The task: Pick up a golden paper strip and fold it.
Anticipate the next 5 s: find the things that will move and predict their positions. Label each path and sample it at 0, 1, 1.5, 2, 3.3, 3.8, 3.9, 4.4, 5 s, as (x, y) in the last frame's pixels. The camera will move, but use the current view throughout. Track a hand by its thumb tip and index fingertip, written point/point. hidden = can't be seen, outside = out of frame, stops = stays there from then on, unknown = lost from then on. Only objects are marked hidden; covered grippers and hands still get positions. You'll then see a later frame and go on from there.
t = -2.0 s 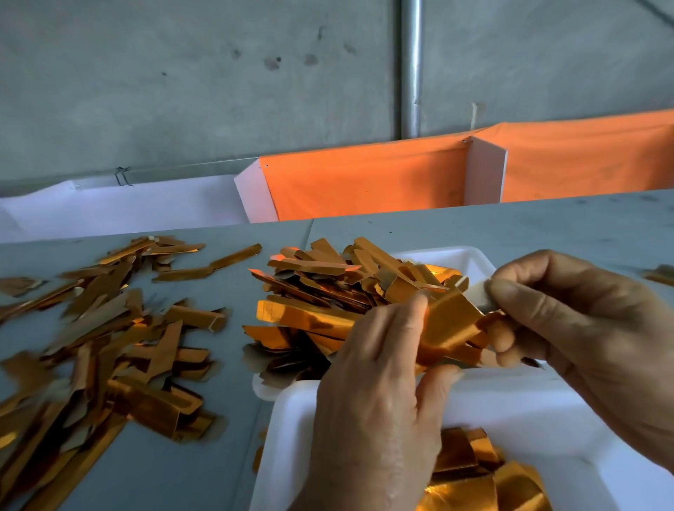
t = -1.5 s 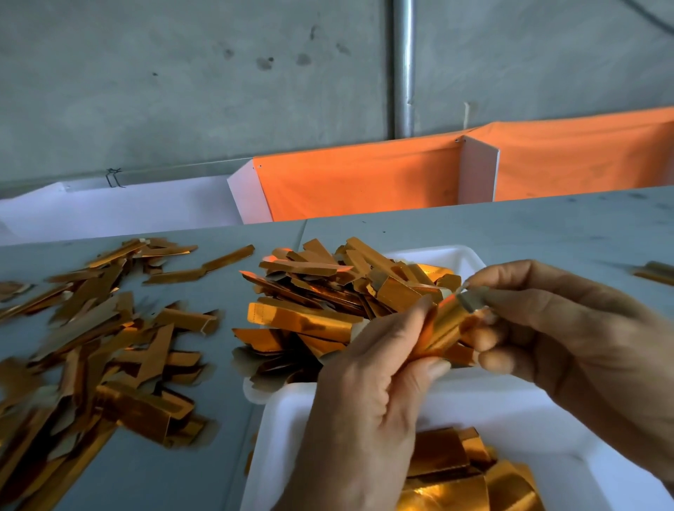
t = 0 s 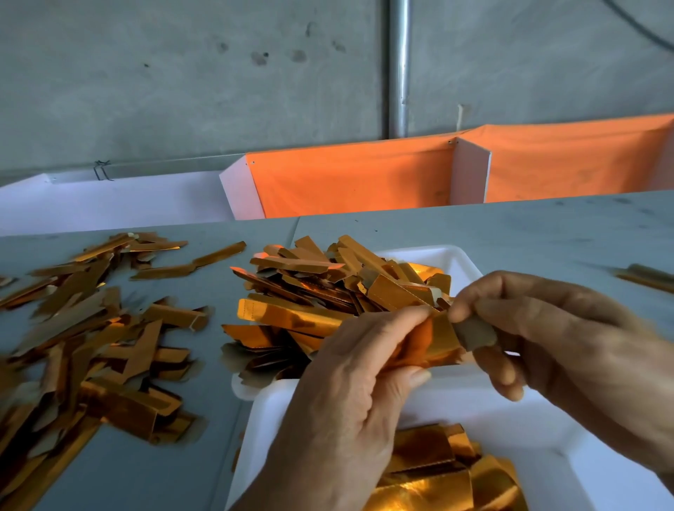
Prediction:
golden paper strip: (423, 341) (426, 354) (430, 353) (437, 352) (434, 357) (372, 315) (383, 324) (419, 333) (423, 353)
left hand: (438, 376)/(453, 302) (435, 378)/(455, 313) (416, 389)/(437, 318) (443, 382)/(467, 298) (426, 379)/(447, 294) (380, 321)/(388, 270) (382, 324)/(397, 285) (418, 351)/(408, 261) (478, 378)/(446, 273)
right hand: (484, 317)/(453, 328) (464, 352)/(450, 339) (460, 356)/(453, 340) (477, 335)/(444, 329) unknown

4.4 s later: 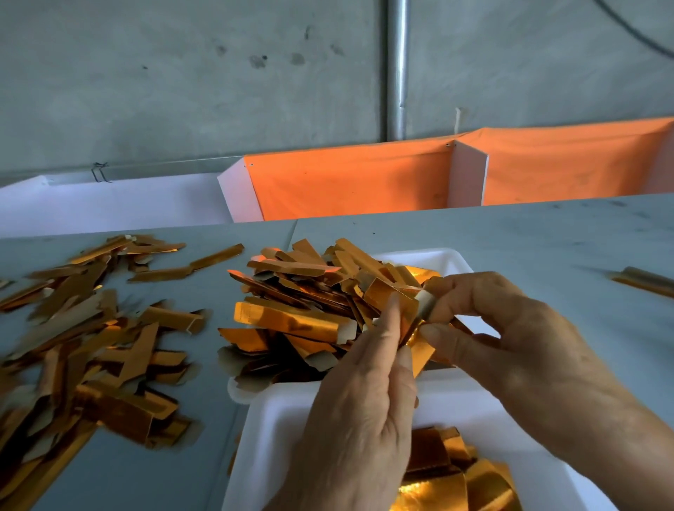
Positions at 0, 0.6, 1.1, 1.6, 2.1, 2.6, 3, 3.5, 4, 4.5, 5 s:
golden paper strip: (413, 337) (418, 357) (409, 352) (409, 365) (400, 359) (409, 367) (413, 369) (412, 368) (427, 370) (428, 360) (414, 408)
left hand: (412, 355)/(403, 265) (471, 382)/(440, 277) (458, 380)/(443, 304) (455, 392)/(454, 319) (443, 381)/(445, 315) (442, 387)/(455, 327) (444, 388)/(453, 326) (447, 394)/(460, 327) (446, 388)/(458, 316) (441, 379)/(455, 316) (473, 416)/(459, 387)
right hand: (412, 334)/(421, 327) (418, 330)/(418, 329) (438, 349)/(431, 322) (472, 369)/(448, 338) (473, 370)/(439, 338) (460, 361)/(439, 350) (456, 364)/(440, 346) (463, 373)/(446, 351) (450, 357)/(447, 358) (448, 351)/(450, 349) (421, 389)/(450, 398)

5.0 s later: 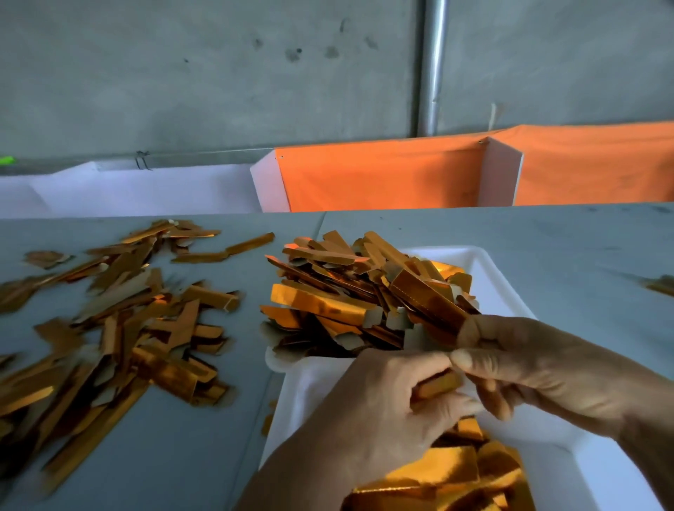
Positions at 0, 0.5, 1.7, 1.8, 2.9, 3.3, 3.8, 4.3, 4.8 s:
golden paper strip: (434, 386) (417, 382) stops
golden paper strip: hidden hidden (304, 258) (323, 245) (403, 287) (453, 284) (451, 299) stops
left hand: (488, 391)/(477, 368) (416, 339)/(426, 321) (408, 353)/(416, 340) (410, 351)/(417, 339) (412, 293)/(424, 288) (447, 301)/(454, 249) (455, 327)/(446, 280) (454, 318)/(459, 270) (442, 323)/(464, 266)
right hand: (442, 365)/(468, 377) (433, 316)/(427, 319) (333, 276)/(331, 273) (344, 264)/(345, 262) (439, 318)/(434, 307) (465, 281)/(445, 279) (486, 289)/(470, 299) (493, 286)/(474, 283) (489, 292)/(476, 286)

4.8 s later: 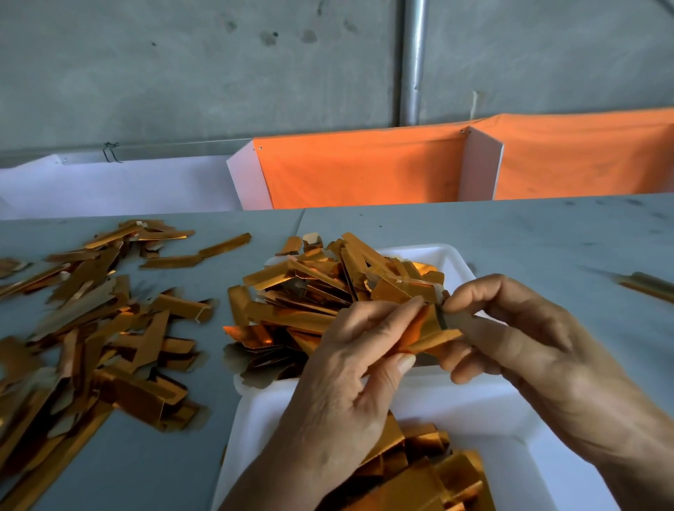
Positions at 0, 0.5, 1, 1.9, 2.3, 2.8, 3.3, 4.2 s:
golden paper strip: (419, 331) (419, 346) (417, 347) (415, 353) (400, 350) (364, 310) (411, 349) (397, 363)
left hand: (414, 354)/(436, 293) (418, 362)/(431, 308) (416, 364)/(427, 309) (412, 362)/(425, 327) (421, 367)/(426, 319) (386, 317)/(360, 273) (402, 334)/(429, 305) (429, 381)/(439, 325)
right hand: (461, 327)/(448, 316) (450, 350)/(448, 346) (452, 356)/(437, 335) (439, 341)/(442, 346) (447, 324)/(425, 346) (386, 378)/(408, 365) (442, 313)/(424, 322) (442, 342)/(438, 339)

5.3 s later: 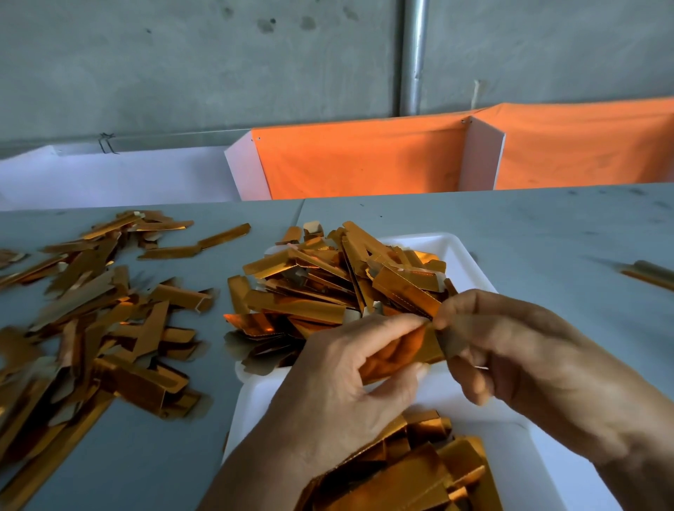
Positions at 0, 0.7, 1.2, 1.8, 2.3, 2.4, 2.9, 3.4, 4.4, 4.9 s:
golden paper strip: (400, 352) (400, 353) (405, 354) (400, 355) (410, 383) (413, 412) (389, 442) stops
golden paper strip: (300, 307) (300, 307) (300, 307) (300, 307) (300, 307) (300, 307) (300, 307) (307, 295) (413, 332) (408, 336)
left hand: (428, 369)/(437, 318) (427, 370)/(432, 313) (430, 365)/(437, 306) (440, 364)/(434, 328) (456, 393)/(444, 351) (444, 372)/(428, 365) (271, 314)/(256, 273) (284, 307)/(261, 264) (451, 355)/(437, 288) (432, 363)/(435, 319)
right hand: (448, 337)/(433, 339) (431, 352)/(438, 343) (450, 350)/(440, 339) (428, 334)/(442, 344) (428, 365)/(431, 373) (438, 387)/(440, 391) (359, 319)/(350, 321) (316, 297)/(321, 281) (439, 292)/(425, 287) (463, 312)/(440, 322)

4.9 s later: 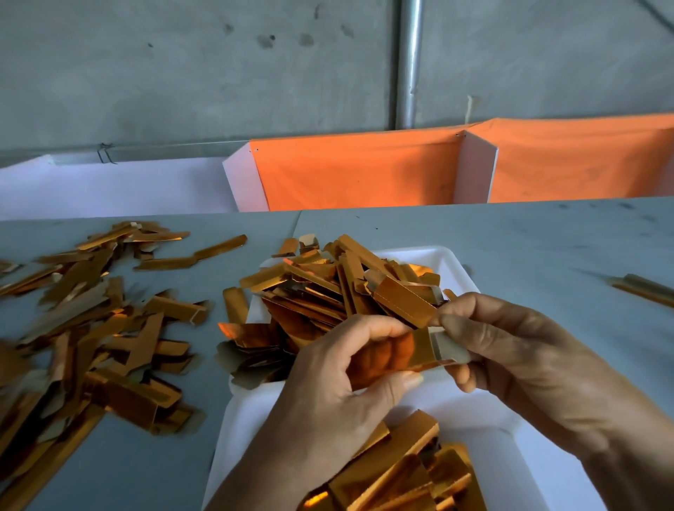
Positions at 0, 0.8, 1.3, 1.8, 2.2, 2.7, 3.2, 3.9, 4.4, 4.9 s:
golden paper strip: (398, 354) (378, 356) (383, 360) (390, 364) (391, 365) (389, 365) (388, 358) (396, 363) (398, 313) (378, 327)
left hand: (424, 380)/(426, 335) (414, 381)/(413, 325) (412, 382)/(418, 335) (413, 385)/(419, 341) (414, 389)/(417, 330) (421, 382)/(424, 327) (419, 376)/(425, 315) (424, 381)/(431, 319) (405, 363)/(415, 264) (387, 330)/(411, 305)
right hand: (453, 329)/(432, 338) (415, 366)/(430, 352) (452, 349)/(415, 328) (426, 352)/(429, 348) (433, 343)/(426, 355) (443, 345)/(418, 335) (449, 348)/(437, 335) (445, 338)/(430, 344) (419, 368)/(403, 346) (418, 331)/(407, 326)

